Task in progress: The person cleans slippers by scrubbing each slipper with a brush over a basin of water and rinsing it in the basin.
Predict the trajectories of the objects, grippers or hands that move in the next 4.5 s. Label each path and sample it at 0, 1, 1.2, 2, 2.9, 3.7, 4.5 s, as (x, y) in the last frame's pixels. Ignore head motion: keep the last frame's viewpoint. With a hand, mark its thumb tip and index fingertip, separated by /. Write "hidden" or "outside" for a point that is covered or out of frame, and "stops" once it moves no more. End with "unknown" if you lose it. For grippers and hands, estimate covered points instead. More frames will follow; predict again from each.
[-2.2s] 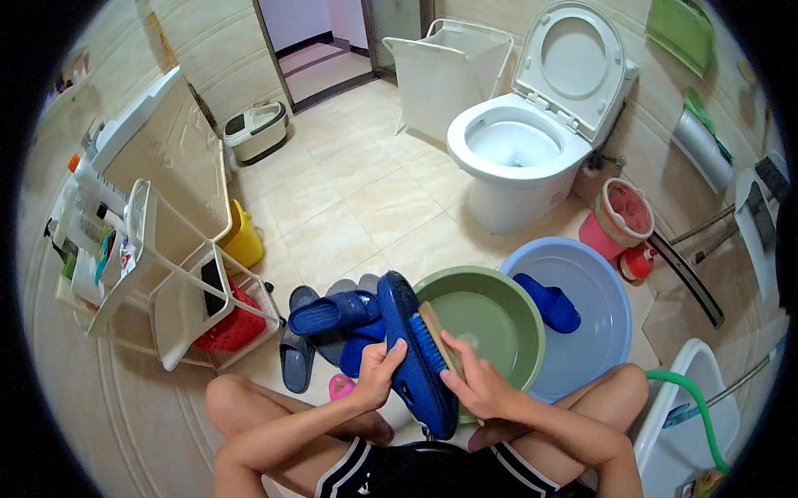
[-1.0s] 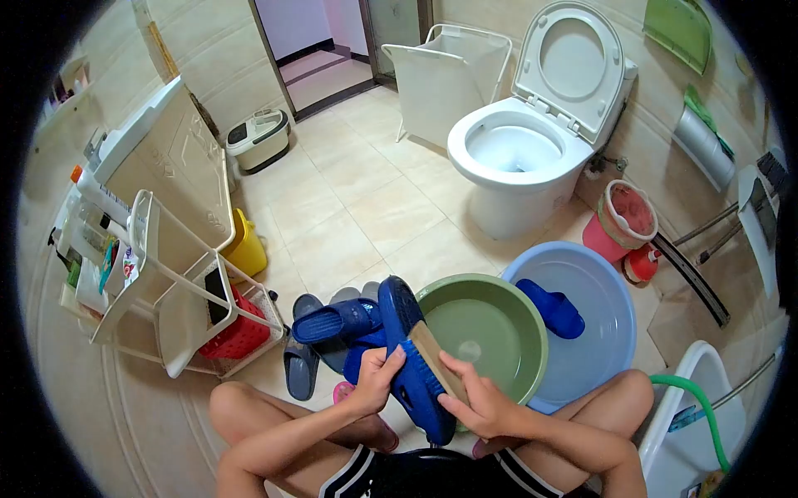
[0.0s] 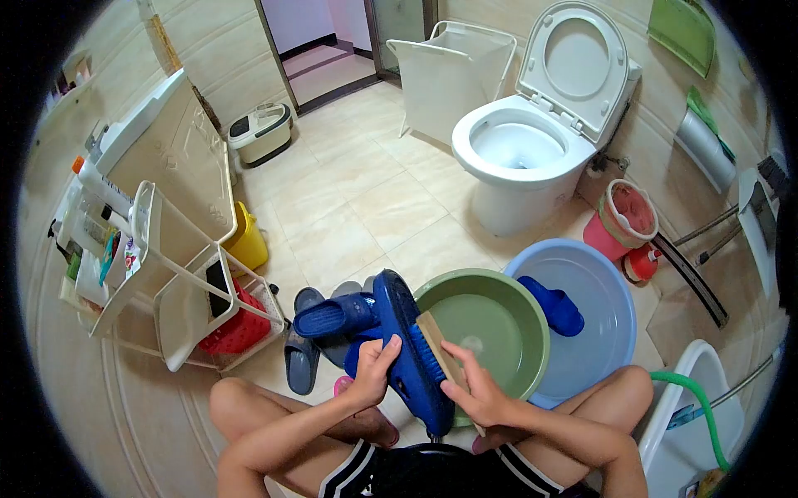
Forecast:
dark blue plastic slipper: (410, 354) (412, 356) (412, 357) (414, 357) (418, 359) (416, 369) (411, 369)
wooden scrub brush with blue bristles: (438, 354) (445, 345) (433, 362) (438, 352) (431, 364) (429, 374) (425, 377)
right hand: (446, 384)/(446, 344) (452, 369)/(455, 331) (445, 392)/(444, 345) (445, 386)/(450, 359) (442, 396)/(444, 370) (442, 397)/(449, 366) (433, 403)/(441, 374)

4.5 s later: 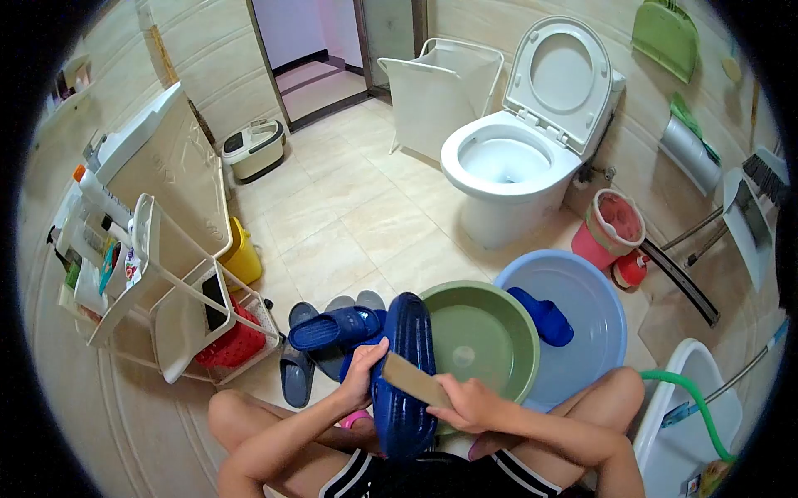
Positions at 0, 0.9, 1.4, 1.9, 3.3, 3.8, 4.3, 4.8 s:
dark blue plastic slipper: (405, 376) (413, 372) (410, 367) (417, 363) (410, 359) (408, 360) stops
wooden scrub brush with blue bristles: (419, 383) (423, 387) (431, 360) (443, 335) (429, 381) (430, 368) (433, 364) (437, 354)
right hand: (428, 408)/(434, 380) (435, 413)/(436, 386) (436, 395)/(445, 381) (448, 362)/(458, 363) (439, 408)/(452, 391) (439, 395)/(451, 386) (440, 395)/(453, 388) (442, 383)/(454, 376)

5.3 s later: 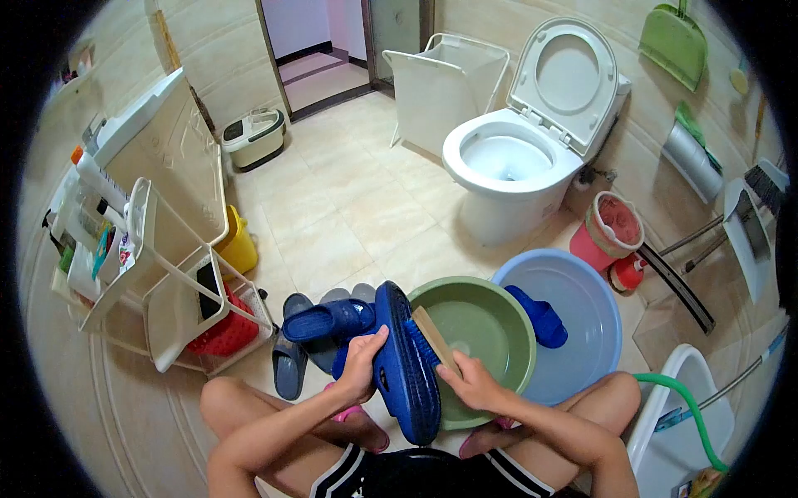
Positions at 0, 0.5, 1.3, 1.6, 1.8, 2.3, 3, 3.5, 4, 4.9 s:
dark blue plastic slipper: (407, 364) (406, 362) (403, 359) (405, 360) (404, 359) (403, 361) (401, 356) (405, 358) (417, 354) (426, 342)
wooden scrub brush with blue bristles: (433, 345) (431, 355) (430, 348) (431, 350) (427, 365) (426, 369) (429, 346) (423, 358) (436, 345) (444, 323)
left hand: (382, 324)/(402, 343) (383, 324)/(399, 345) (382, 327)/(397, 344) (383, 328)/(399, 346) (382, 327)/(399, 348) (382, 330)/(398, 351) (377, 327)/(396, 345) (381, 331)/(399, 352) (394, 323)/(412, 346) (401, 306)/(418, 328)
right hand: (435, 375)/(449, 370) (438, 385)/(451, 380) (436, 375)/(442, 368) (436, 380)/(449, 374) (434, 399)/(444, 388) (432, 401)/(443, 389) (436, 373)/(440, 372) (432, 391)/(439, 388) (446, 375)/(454, 373) (456, 356)/(467, 354)

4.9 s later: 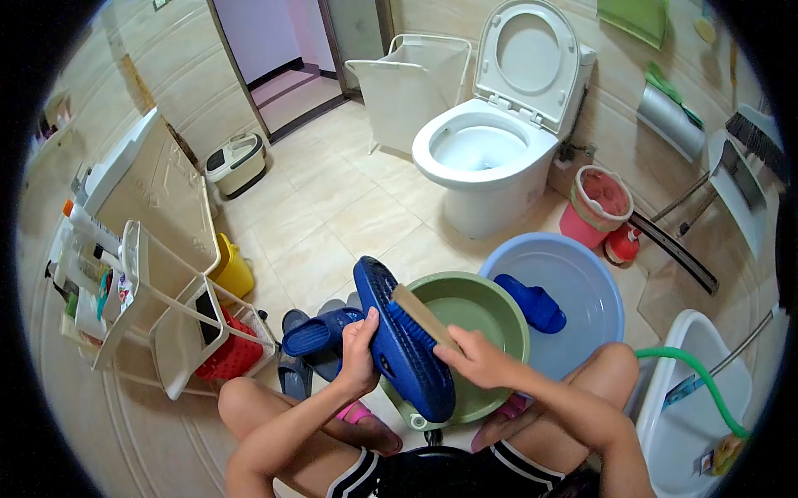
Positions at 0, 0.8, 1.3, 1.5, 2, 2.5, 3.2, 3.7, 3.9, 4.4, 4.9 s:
dark blue plastic slipper: (404, 341) (391, 350) (385, 350) (389, 350) (415, 348) (415, 366) (407, 385) (403, 385) (396, 386) (390, 385) (388, 385)
wooden scrub brush with blue bristles: (421, 321) (417, 342) (415, 335) (415, 330) (432, 316) (426, 317) (415, 331) (417, 347) (420, 325) (418, 346) (418, 348)
left hand: (374, 310)/(395, 329) (357, 319)/(382, 339) (353, 326)/(380, 345) (360, 322)/(384, 345) (393, 321)/(410, 348) (394, 338)/(415, 361) (376, 348)/(404, 371) (366, 342)/(395, 365) (364, 346)/(391, 368) stops
right hand: (435, 352)/(450, 349) (427, 377)/(442, 361) (427, 368)/(441, 360) (428, 361)/(439, 360) (442, 348)/(444, 349) (439, 351)/(442, 351) (430, 365)/(441, 360) (430, 382)/(440, 373) (431, 358)/(447, 350) (429, 377)/(443, 368) (427, 383)/(439, 372)

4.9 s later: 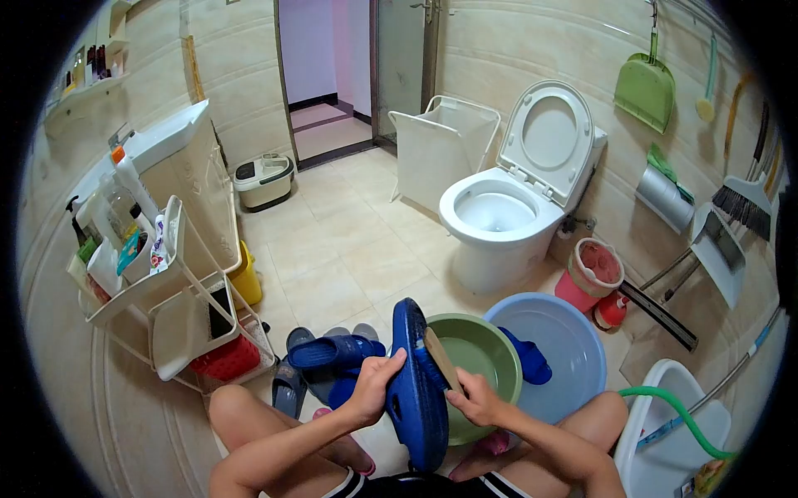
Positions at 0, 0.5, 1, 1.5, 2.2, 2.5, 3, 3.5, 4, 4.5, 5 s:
dark blue plastic slipper: (416, 386) (423, 374) (417, 379) (413, 380) (406, 380) (410, 384) (415, 390) (420, 383) (410, 375) (412, 371) (416, 378)
wooden scrub brush with blue bristles: (439, 362) (440, 351) (430, 338) (439, 345) (429, 364) (429, 369) (432, 364) (447, 349) (435, 366) stops
left hand: (401, 348)/(418, 375) (406, 340)/(424, 366) (395, 338)/(415, 361) (388, 338)/(408, 361) (384, 343)/(403, 364) (394, 351)/(409, 371) (399, 356)/(413, 374) (402, 348)/(416, 368) (389, 340)/(406, 357) (391, 335)/(408, 356) (398, 343)/(412, 366)
right hand: (444, 392)/(453, 386) (443, 376)/(450, 380) (437, 366)/(452, 373) (443, 370)/(452, 376) (435, 391)/(447, 390) (433, 397)/(443, 395) (436, 395)/(449, 392) (451, 373)/(463, 376) (443, 389)/(458, 388) (437, 398)/(451, 399) (440, 395)/(454, 388)

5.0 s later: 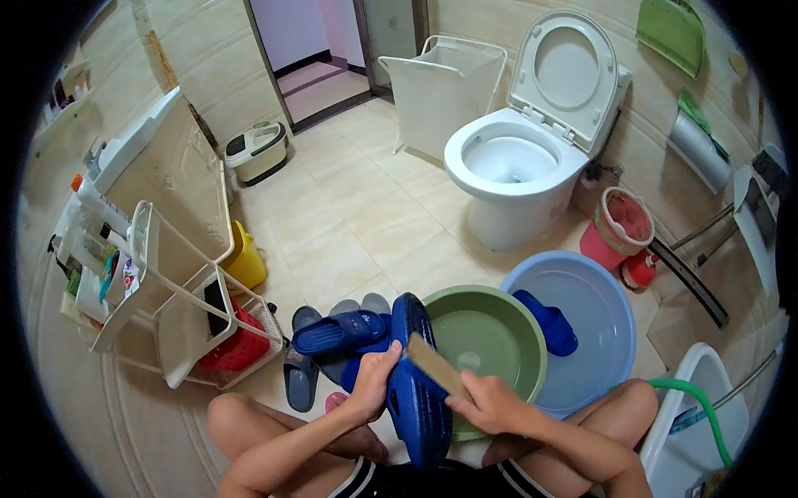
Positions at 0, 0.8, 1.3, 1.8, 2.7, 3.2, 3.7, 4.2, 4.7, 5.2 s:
wooden scrub brush with blue bristles: (438, 370) (437, 371) (440, 366) (449, 347) (446, 352) (443, 354) (438, 375) (432, 401) (430, 402) (433, 386)
right hand: (446, 402)/(465, 389) (448, 402)/(465, 391) (452, 398)/(467, 382) (459, 381)/(474, 373) (456, 382)/(474, 376) (453, 386)/(468, 383) (447, 407)/(460, 394) (443, 428)/(456, 407) (445, 431)/(456, 407) (445, 417)/(461, 397)

